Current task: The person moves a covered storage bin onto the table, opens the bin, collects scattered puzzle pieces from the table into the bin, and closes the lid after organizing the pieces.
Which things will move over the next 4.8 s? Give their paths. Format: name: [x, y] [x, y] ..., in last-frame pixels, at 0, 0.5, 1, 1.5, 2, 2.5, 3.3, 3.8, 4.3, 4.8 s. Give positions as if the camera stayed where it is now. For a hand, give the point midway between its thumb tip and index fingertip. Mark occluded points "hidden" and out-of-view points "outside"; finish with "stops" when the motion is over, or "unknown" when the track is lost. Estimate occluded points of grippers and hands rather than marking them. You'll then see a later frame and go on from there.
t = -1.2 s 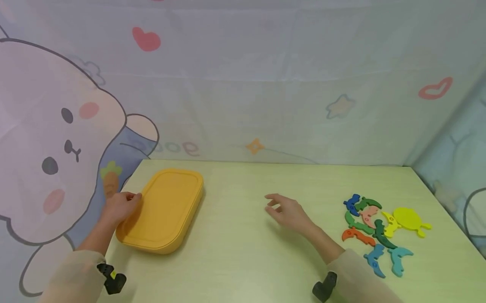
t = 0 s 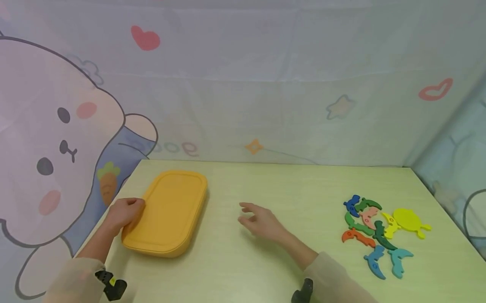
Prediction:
yellow plastic storage bin: [169, 221] [178, 222] [191, 223] [203, 224] [212, 224] [220, 223] [235, 222] [245, 221] [256, 221] [266, 220]
yellow plastic bin lid: [167, 211] [177, 212] [190, 214] [202, 215] [211, 214] [219, 214] [235, 213] [245, 212] [257, 212] [267, 211]
left hand: [148, 198] [156, 202] [167, 203] [177, 206] [187, 206] [194, 205] [209, 205] [218, 204] [229, 203] [238, 203]
right hand: [238, 207] [232, 208] [230, 207] [233, 205] [236, 203] [244, 203] [258, 203] [268, 202] [278, 203] [288, 202]

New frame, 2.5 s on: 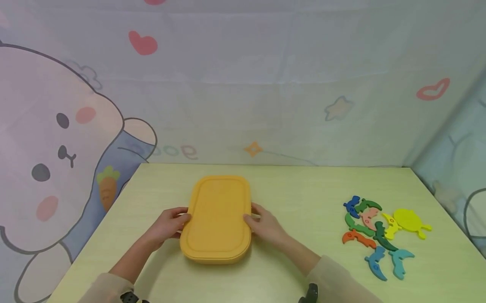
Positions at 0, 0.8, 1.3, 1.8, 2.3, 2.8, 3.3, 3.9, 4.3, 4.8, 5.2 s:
yellow plastic storage bin: [219, 226] [235, 225] [245, 224] [256, 223] [266, 222] [272, 221] [277, 219] stops
yellow plastic bin lid: [219, 217] [234, 216] [245, 214] [256, 214] [266, 213] [272, 212] [277, 210] stops
left hand: [193, 208] [209, 208] [218, 206] [228, 206] [238, 205] [243, 203] [248, 202] [247, 200] [245, 198] [249, 203] [254, 213]
right hand: [243, 205] [258, 205] [267, 204] [278, 204] [288, 204] [294, 203] [298, 201] [299, 200] [301, 199] [297, 203] [294, 212]

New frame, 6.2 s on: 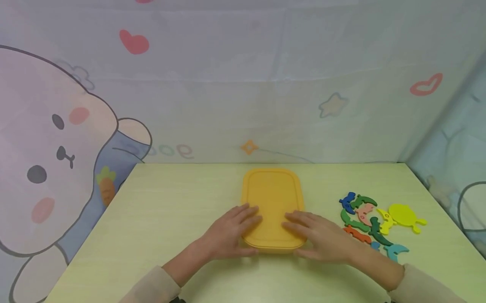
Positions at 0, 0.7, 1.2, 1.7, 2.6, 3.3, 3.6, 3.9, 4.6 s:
left hand: [257, 229] [257, 231] [257, 229] [258, 226] [257, 218] [250, 206] [243, 196] [238, 190] [239, 193]
right hand: [284, 232] [283, 233] [284, 233] [284, 230] [284, 222] stops

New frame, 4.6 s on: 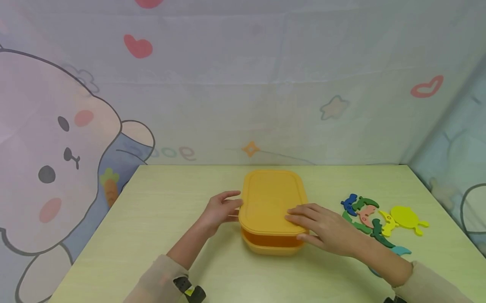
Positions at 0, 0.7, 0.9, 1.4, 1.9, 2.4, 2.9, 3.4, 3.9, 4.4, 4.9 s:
right hand: [286, 222] [286, 224] [286, 224] [286, 224] [290, 212] [299, 194] [304, 189] [300, 191] stops

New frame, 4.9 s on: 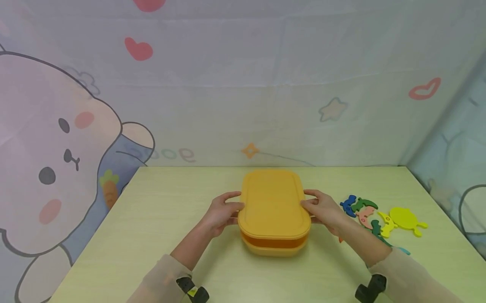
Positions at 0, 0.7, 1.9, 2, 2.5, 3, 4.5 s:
yellow plastic bin lid: [273, 203] [265, 201] [234, 202] [232, 201] [216, 202] [204, 203] [179, 221]
left hand: [241, 195] [234, 194] [206, 196] [203, 195] [189, 197] [177, 199] [154, 217]
right hand: [296, 193] [289, 192] [261, 192] [258, 191] [245, 192] [235, 193] [211, 214]

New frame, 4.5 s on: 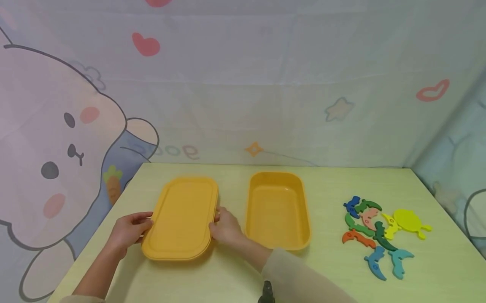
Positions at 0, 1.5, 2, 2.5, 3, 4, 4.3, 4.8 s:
yellow plastic bin lid: [183, 218] [188, 229] stops
left hand: [158, 214] [163, 224] [162, 225] [162, 226] [164, 217] [195, 206] [209, 203] [230, 201]
right hand: [215, 211] [217, 226] [215, 231] [216, 231] [211, 220] [216, 223] [226, 225] [242, 223]

